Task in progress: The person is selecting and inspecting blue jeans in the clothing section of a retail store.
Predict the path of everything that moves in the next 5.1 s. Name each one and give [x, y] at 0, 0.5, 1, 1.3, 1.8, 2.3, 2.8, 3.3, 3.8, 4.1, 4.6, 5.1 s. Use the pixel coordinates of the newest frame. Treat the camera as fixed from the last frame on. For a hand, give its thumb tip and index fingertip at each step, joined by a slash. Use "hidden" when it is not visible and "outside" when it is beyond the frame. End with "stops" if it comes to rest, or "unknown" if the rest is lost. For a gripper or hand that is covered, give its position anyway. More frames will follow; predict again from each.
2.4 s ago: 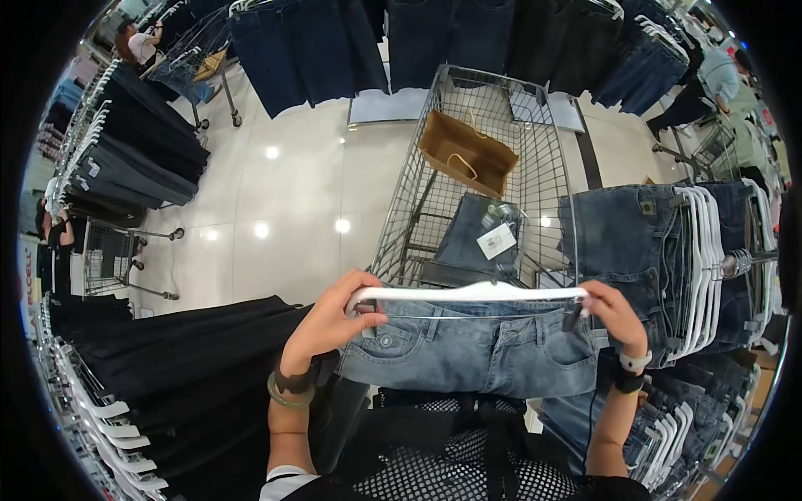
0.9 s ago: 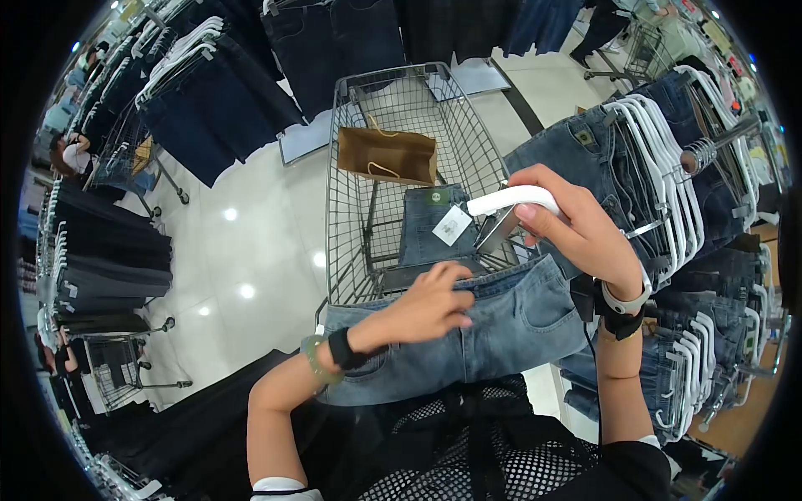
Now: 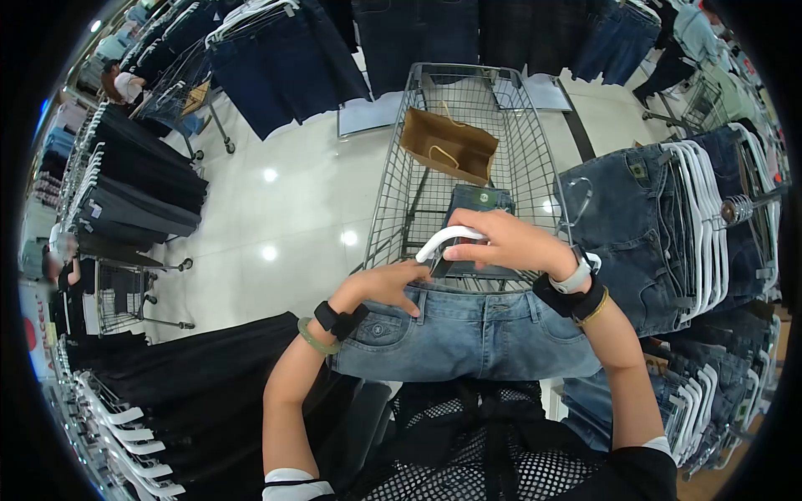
light blue denim shorts: [464, 336] [458, 333] [455, 332] [463, 333] [461, 343] [466, 339] [464, 333] [477, 333] [478, 333] [479, 330] [484, 332] [487, 333]
white clip hanger: [482, 243] [451, 248] [440, 249] [453, 256] [466, 271] [467, 263] [475, 255] [506, 261] [514, 253] [501, 253] [498, 260] [491, 261]
left hand: [420, 319]/[429, 286] [366, 296]/[365, 278] [360, 295]/[357, 283] [361, 294]/[358, 284] [371, 291]/[373, 252] [369, 282]/[382, 278] [371, 280]/[385, 272] [569, 286]/[572, 266] [567, 268]/[567, 261] [566, 263]/[566, 257] [572, 267]/[570, 263] [571, 278]/[567, 263]
right hand: [454, 256]/[455, 240] [401, 255]/[407, 246] [383, 252]/[391, 239] [380, 264]/[387, 250] [378, 286]/[377, 264] [524, 281]/[525, 258] [548, 294]/[541, 278] [560, 297]/[556, 276] [577, 308]/[575, 295] [576, 303]/[575, 292] [580, 296]/[583, 291] [605, 272]/[608, 248]

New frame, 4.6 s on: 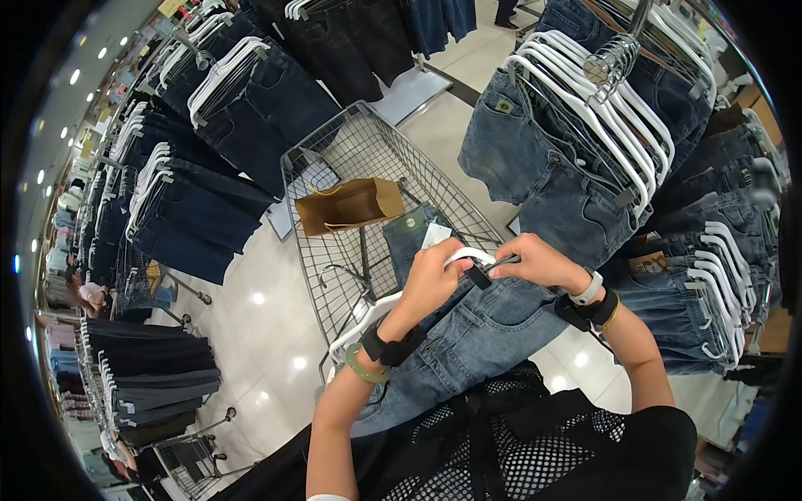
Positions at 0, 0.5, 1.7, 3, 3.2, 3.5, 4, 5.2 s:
light blue denim shorts: [461, 344] [466, 343] [449, 360] [444, 357] [443, 360] [441, 359] [450, 367] [505, 353]
white clip hanger: [391, 302] [390, 304] [424, 305] [402, 289] [404, 287] [396, 288] [398, 292] [553, 401]
left hand: [466, 261]/[465, 257] [472, 271]/[467, 257] [342, 376]/[335, 369] [316, 377]/[305, 376] [318, 377]/[305, 375] [318, 378]/[305, 375] [321, 372]/[313, 355] [371, 470]/[350, 435]
right hand: [495, 280]/[500, 269] [496, 247]/[490, 220] [334, 363]/[351, 347] [322, 363]/[333, 356] [322, 361]/[334, 353] [316, 363]/[324, 354] [324, 372]/[329, 350] [662, 378]/[663, 344]

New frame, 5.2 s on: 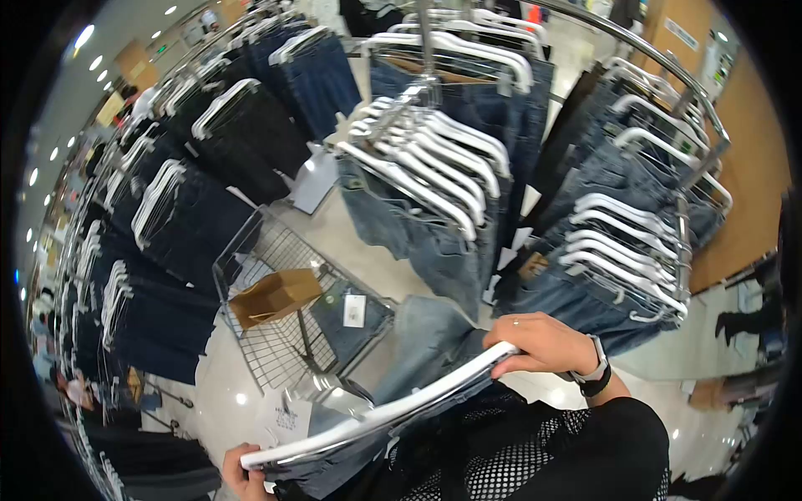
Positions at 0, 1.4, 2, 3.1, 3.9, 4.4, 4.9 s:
light blue denim shorts: [407, 388] [579, 335] [583, 310] [572, 320] [572, 320] [572, 320] hidden
white clip hanger: [382, 413] [615, 310] [616, 274] [629, 281] [629, 281] [629, 281] hidden
metal shopping cart: [301, 313] [301, 313] [301, 313] [307, 320] [300, 306] [289, 287] [284, 276]
left hand: [255, 463]/[248, 444] [574, 292]/[576, 280] [580, 264]/[587, 249] [306, 432]/[314, 444] [288, 408]/[294, 418] [271, 376]/[274, 389] [240, 267]/[233, 248]
right hand: [492, 378]/[489, 347] [669, 335]/[668, 330] [637, 286]/[665, 271] [473, 311]/[477, 292] [381, 294]/[375, 286] [354, 258]/[349, 253] [348, 250]/[346, 245]

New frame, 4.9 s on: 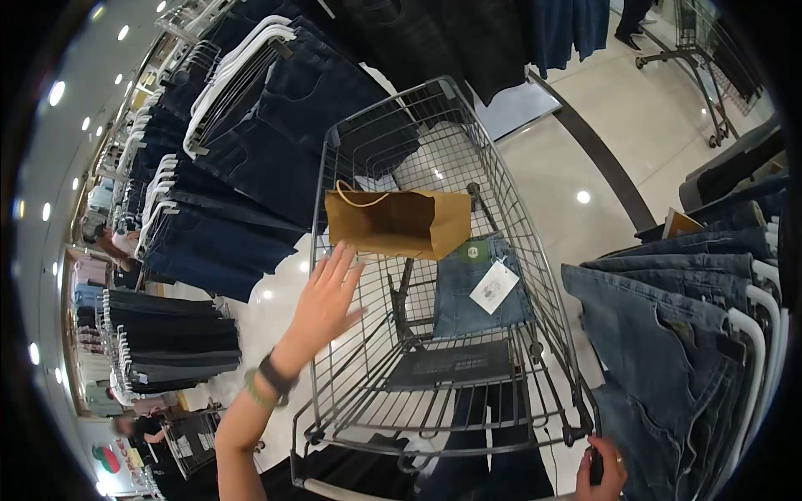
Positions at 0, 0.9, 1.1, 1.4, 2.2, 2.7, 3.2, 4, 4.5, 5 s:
metal shopping cart: [432, 288] [443, 276] [444, 276] [444, 276] [445, 276] [441, 277] [446, 277] [440, 282] [427, 291] hidden
brown paper bag: [399, 223] [401, 179] [398, 203] [420, 230] [392, 185] [394, 158] [396, 156] [392, 163] [392, 163] hidden
denim shorts with green patch: [481, 286] [481, 286] [481, 286] [481, 286] [481, 286] [481, 286] [481, 286] [479, 291] [423, 236] hidden
left hand: [365, 305]/[363, 264] [368, 191]/[363, 161] [392, 248]/[385, 203] [407, 256]/[416, 231] [377, 218]/[372, 204] [362, 177]/[360, 177] [359, 179]/[355, 175] [458, 274]/[459, 251] [399, 246]/[410, 232] unknown
right hand: [590, 461]/[594, 445] [585, 457]/[589, 446] [588, 456]/[591, 446] [590, 451]/[594, 442] [590, 454]/[593, 446] [593, 453]/[595, 443] [592, 451]/[593, 443] [593, 450]/[593, 444] [594, 434]/[598, 424] outside

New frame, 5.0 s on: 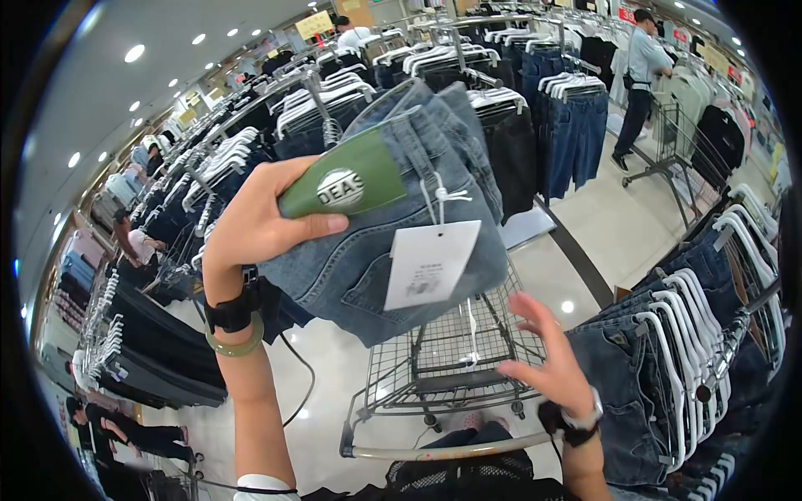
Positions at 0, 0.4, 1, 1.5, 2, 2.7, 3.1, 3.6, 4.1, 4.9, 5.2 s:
denim shorts with green patch: [388, 219] [283, 313] [267, 308] [288, 306] [283, 312] [296, 308] [320, 293] [327, 281] [340, 274] [328, 288] [335, 287]
left hand: [337, 231]/[339, 187] [276, 271]/[275, 225] [274, 246]/[267, 182] [282, 240]/[265, 178] [282, 239]/[260, 195] [287, 255]/[257, 211] [300, 247]/[275, 199] [295, 249]/[273, 202] [310, 250]/[287, 202] [295, 266]/[268, 225] [303, 256]/[277, 214]
right hand: [510, 376]/[534, 312] [418, 376]/[423, 346] [456, 385]/[457, 353] [483, 372]/[471, 355] [474, 373]/[463, 356] [466, 368]/[458, 353] [482, 365]/[473, 353] [481, 362]/[472, 348] [477, 362]/[472, 353] [465, 374]/[464, 347] [458, 379]/[470, 345]

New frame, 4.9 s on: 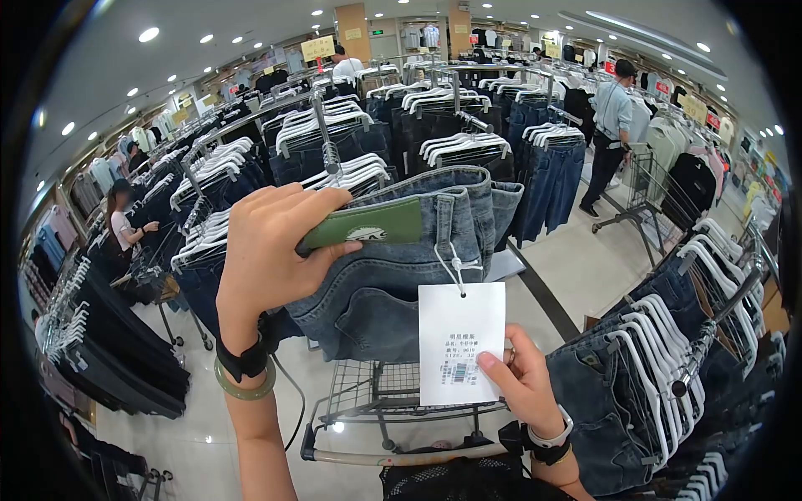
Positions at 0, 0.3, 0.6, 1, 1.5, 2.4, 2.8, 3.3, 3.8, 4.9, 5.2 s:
denim shorts with green patch: [395, 263] [400, 263] [405, 263] [407, 275] [399, 285] [441, 342] [462, 313] [469, 323] [444, 311] [448, 353] [434, 350]
left hand: [352, 248]/[341, 206] [360, 241]/[349, 199] [366, 236]/[358, 193] [361, 233]/[373, 195] [349, 240]/[366, 206] [335, 300]/[344, 293] [361, 293]/[370, 284] [349, 318]/[388, 275] [316, 298]/[352, 254] [313, 341]/[330, 289] [295, 327]/[318, 319]
right hand: [483, 357]/[479, 337] [477, 361]/[484, 334] [472, 367]/[486, 338] [474, 373]/[487, 342] [457, 381]/[469, 348] [537, 259]/[535, 264] [538, 239]/[539, 247] [560, 298]/[551, 268] [568, 296]/[559, 291] [565, 312]/[547, 283] [562, 299]/[551, 281]

